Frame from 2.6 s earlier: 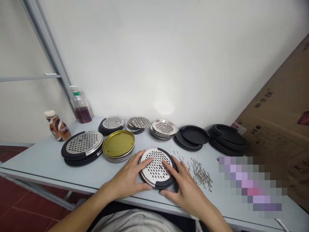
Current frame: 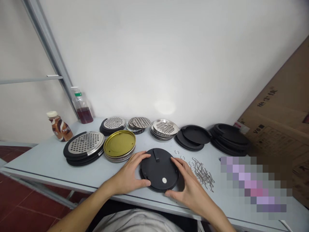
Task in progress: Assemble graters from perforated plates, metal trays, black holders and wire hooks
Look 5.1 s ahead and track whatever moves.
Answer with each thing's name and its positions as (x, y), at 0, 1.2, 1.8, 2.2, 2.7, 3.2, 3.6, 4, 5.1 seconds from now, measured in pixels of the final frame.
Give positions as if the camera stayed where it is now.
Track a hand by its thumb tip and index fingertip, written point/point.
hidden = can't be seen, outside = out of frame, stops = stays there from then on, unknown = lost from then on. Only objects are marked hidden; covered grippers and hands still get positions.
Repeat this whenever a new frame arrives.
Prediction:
left hand: (148, 182)/(150, 156) (145, 173)/(152, 164) stops
right hand: (168, 189)/(171, 159) (167, 190)/(168, 166) (193, 170)/(192, 169) (188, 172)/(186, 173) (189, 168)/(180, 161) (189, 158)/(187, 161) (188, 160)/(185, 163) (182, 169)/(183, 168) (184, 163)/(178, 165)

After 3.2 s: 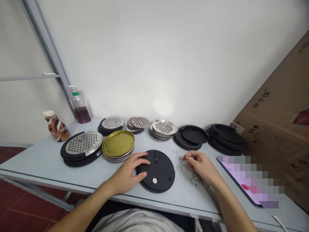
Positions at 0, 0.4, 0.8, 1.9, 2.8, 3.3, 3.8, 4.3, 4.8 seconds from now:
small curved wire hook: (181, 158) (181, 158) (181, 158) (178, 158) (179, 151) (177, 153) (175, 152) (160, 159) (151, 159)
left hand: (144, 173)/(151, 165) (144, 173)/(151, 165) (144, 172)/(151, 165) (144, 173)/(151, 164) (144, 173)/(151, 165) (144, 173)/(151, 165) (144, 173)/(151, 165) (156, 166)/(159, 161) (150, 158)/(152, 157)
right hand: (187, 158)/(185, 161) (186, 160)/(183, 163) (180, 168)/(182, 168) (182, 162)/(176, 165) (185, 156)/(180, 154) (182, 160)/(179, 158) (179, 156)/(174, 154) (158, 165)/(153, 160) (158, 156)/(153, 151)

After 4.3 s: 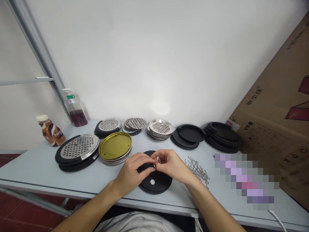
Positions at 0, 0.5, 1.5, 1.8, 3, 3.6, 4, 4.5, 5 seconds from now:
small curved wire hook: (157, 160) (148, 161) (151, 162) (151, 161) (150, 159) (149, 158) stops
left hand: (153, 168)/(156, 163) (148, 160)/(149, 159) (149, 165)/(151, 160) (148, 161)/(150, 161) (149, 163)/(151, 157) (148, 161)/(148, 160) (147, 161)/(148, 160) (146, 160)/(146, 160) (147, 161)/(147, 157)
right hand: (155, 166)/(150, 162) (155, 157)/(150, 152) (154, 159)/(153, 160) (152, 161)/(152, 163) (150, 161)/(153, 163) stops

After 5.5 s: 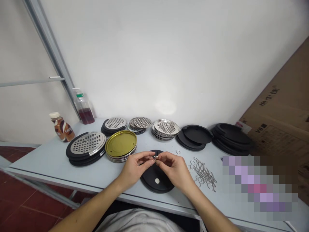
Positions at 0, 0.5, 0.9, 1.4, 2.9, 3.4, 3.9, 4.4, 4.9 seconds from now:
left hand: (154, 162)/(155, 155) (154, 161)/(154, 157) (155, 164)/(153, 163) (153, 158)/(154, 161) (152, 161)/(153, 155) (153, 160)/(153, 159) (151, 157)/(151, 158) (151, 158)/(150, 158) (151, 161)/(153, 161)
right hand: (156, 161)/(156, 161) (156, 160)/(154, 158) (155, 161)/(152, 154) (157, 160)/(152, 153) (157, 157)/(157, 155) (156, 163)/(152, 162) (156, 165)/(149, 163) stops

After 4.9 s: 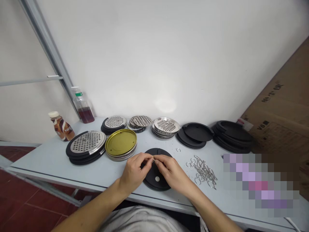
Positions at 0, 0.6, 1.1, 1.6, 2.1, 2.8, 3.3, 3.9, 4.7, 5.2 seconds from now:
round black holder with perforated grater plate: (158, 169) (158, 169) (158, 169) (158, 169) (158, 169) (159, 170) (154, 183) stops
left hand: (151, 159)/(153, 159) (151, 160)/(154, 160) (150, 158)/(152, 157) (149, 154)/(150, 154) (151, 158)/(155, 156) (154, 156)/(158, 155) (151, 158)/(154, 158) stops
right hand: (156, 160)/(149, 163) (155, 160)/(149, 164) (156, 160)/(149, 163) (154, 160)/(152, 167) (154, 160)/(154, 161) (162, 157)/(161, 158) (159, 160)/(157, 162) (161, 157)/(155, 158) (161, 158)/(153, 157) (162, 158)/(155, 160)

